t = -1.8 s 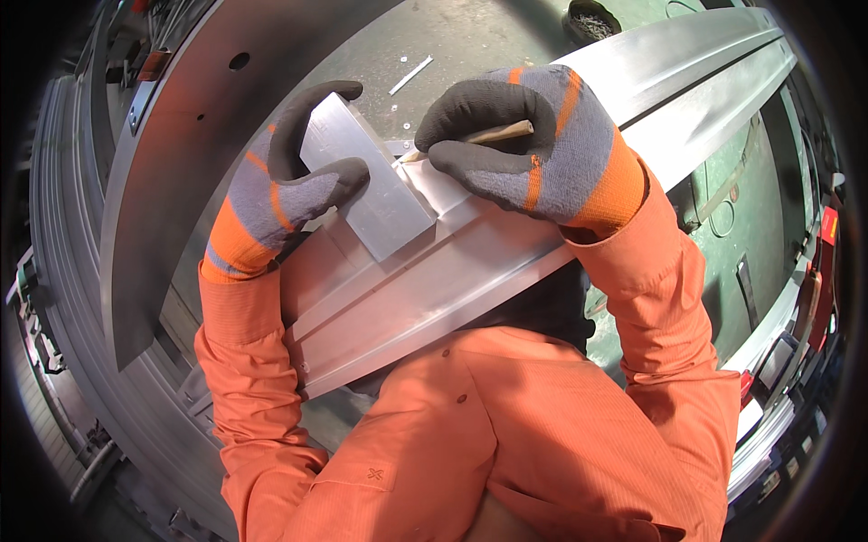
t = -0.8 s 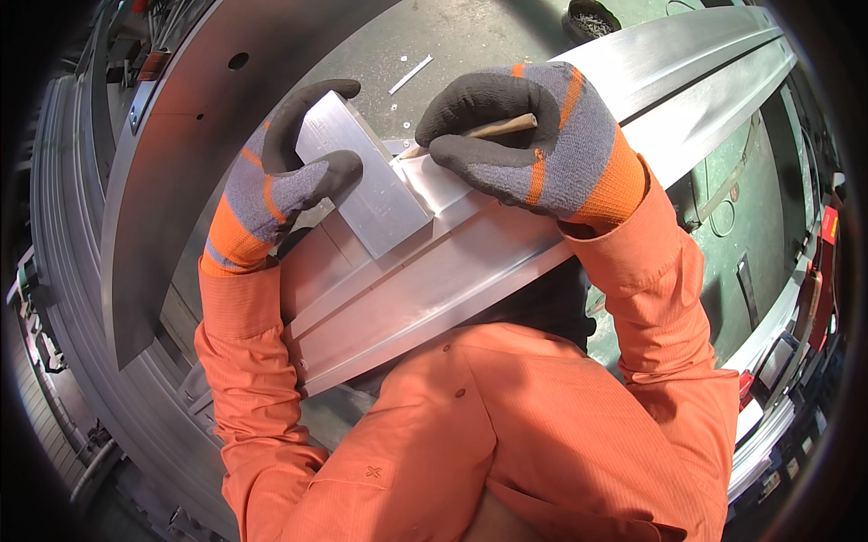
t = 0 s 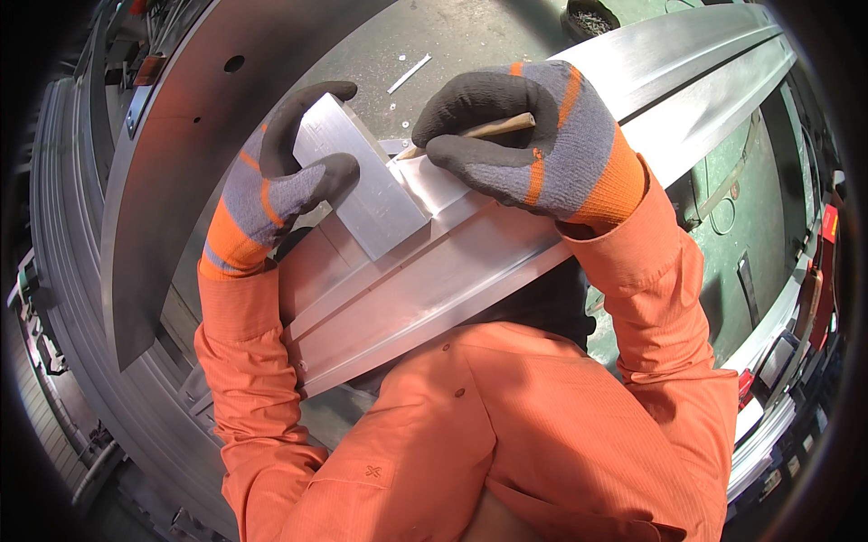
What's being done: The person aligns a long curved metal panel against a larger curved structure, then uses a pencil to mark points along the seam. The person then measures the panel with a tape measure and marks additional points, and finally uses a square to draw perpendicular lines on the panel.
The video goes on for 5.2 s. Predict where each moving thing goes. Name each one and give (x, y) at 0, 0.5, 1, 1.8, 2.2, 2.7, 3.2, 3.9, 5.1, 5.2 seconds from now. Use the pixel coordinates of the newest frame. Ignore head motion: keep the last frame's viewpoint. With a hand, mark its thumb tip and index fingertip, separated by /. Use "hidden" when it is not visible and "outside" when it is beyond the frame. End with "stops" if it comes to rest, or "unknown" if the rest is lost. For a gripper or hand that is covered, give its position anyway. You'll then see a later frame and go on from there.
rectangular aluminum block: (364, 178) (367, 177) (367, 177) (397, 146) (394, 147) (397, 145) (399, 144) (394, 146) (289, 308) (293, 306)
wooden pencil: (467, 135) (464, 138) (491, 174) (546, 43) (550, 42) (529, 81) (503, 103) (523, 132) hidden hidden
left hand: (342, 163)/(346, 88) (349, 169)/(352, 92) (350, 168)/(351, 95) (379, 123)/(380, 67) (385, 118)/(376, 64) (392, 120)/(384, 62) (393, 120)/(383, 63) (385, 119)/(379, 61) (215, 296)/(224, 241) (222, 300)/(225, 242)
right hand: (436, 151)/(430, 140) (435, 154)/(429, 143) (463, 197)/(456, 185) (511, 35)/(503, 38) (519, 39)/(511, 43) (490, 96)/(486, 79) (475, 125)/(473, 101) (496, 154)/(490, 136) (642, 219)/(608, 210) (628, 212)/(590, 214)

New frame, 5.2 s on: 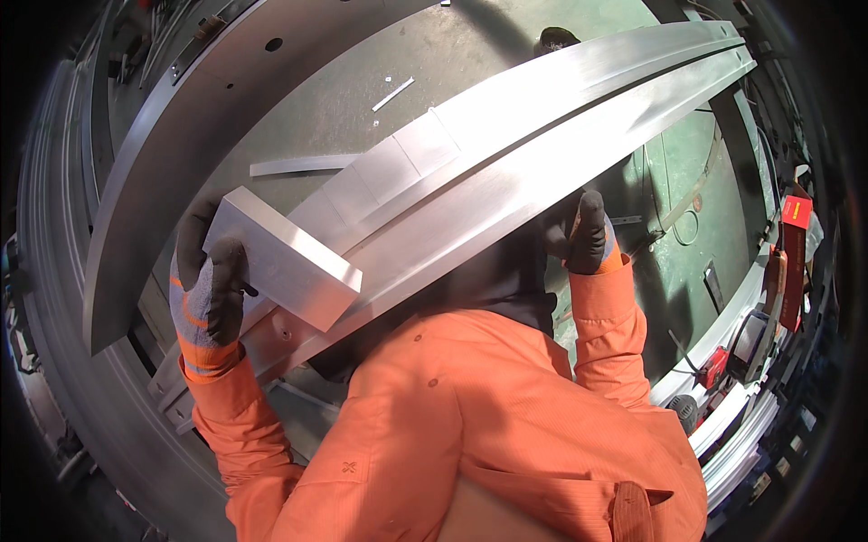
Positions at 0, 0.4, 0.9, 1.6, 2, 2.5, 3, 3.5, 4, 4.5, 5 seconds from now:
rectangular aluminum block: (285, 260) (256, 318) (195, 323) (224, 326) (291, 369) (341, 282) (341, 280) (342, 282) (343, 281) stops
long curved metal panel with a round hole: (461, 130) (461, 130) (428, 144) (393, 111) (413, 105) (402, 105) (399, 105) (397, 112) (393, 115) (394, 113) (386, 115)
left hand: (221, 238)/(228, 197) (193, 265)/(221, 248) (215, 276)/(216, 281) (178, 257)/(216, 255) (270, 293)/(297, 306) (315, 257)/(312, 215) (338, 296)/(291, 229) (369, 331)/(283, 236) (365, 334)/(295, 240) (363, 313)/(303, 237) (388, 343)/(309, 235)
right hand: (587, 197)/(554, 205) (551, 207)/(561, 210) (519, 170)/(518, 138) (508, 107)/(493, 79) (514, 99)/(509, 72) (500, 104)/(504, 67) (504, 98)/(508, 71) (504, 94)/(501, 67) (516, 87)/(514, 62) (523, 86)/(522, 60) (545, 69)/(547, 41)

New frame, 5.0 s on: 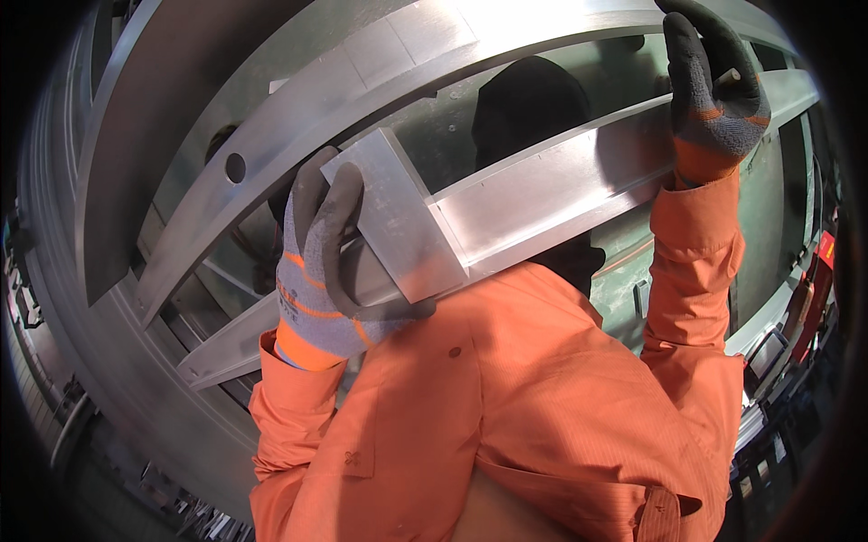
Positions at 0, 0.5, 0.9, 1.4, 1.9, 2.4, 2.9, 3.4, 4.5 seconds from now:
rectangular aluminum block: (396, 215) (399, 216) (400, 216) (400, 216) (400, 215) (400, 215) (400, 212) (398, 214) (430, 196)
wooden pencil: hidden (587, 204) (579, 207) (577, 197) (528, 240) (507, 241) (528, 258) (484, 211) (619, 146)
left hand: (437, 301)/(355, 162) (443, 314)/(355, 160) (441, 312)/(391, 186) (437, 313)/(393, 191) (440, 306)/(391, 192) (445, 311)/(390, 189) (438, 300)/(389, 187) (442, 296)/(391, 189) (464, 291)/(415, 163)
right hand: (676, 30)/(677, 1) (677, 151)/(560, 138) (661, 172)/(554, 132) (575, 182)/(546, 174) (511, 247)/(506, 228) (491, 243)/(478, 227) (521, 274)/(514, 262) (482, 251)/(484, 237) (581, 147)/(580, 142)

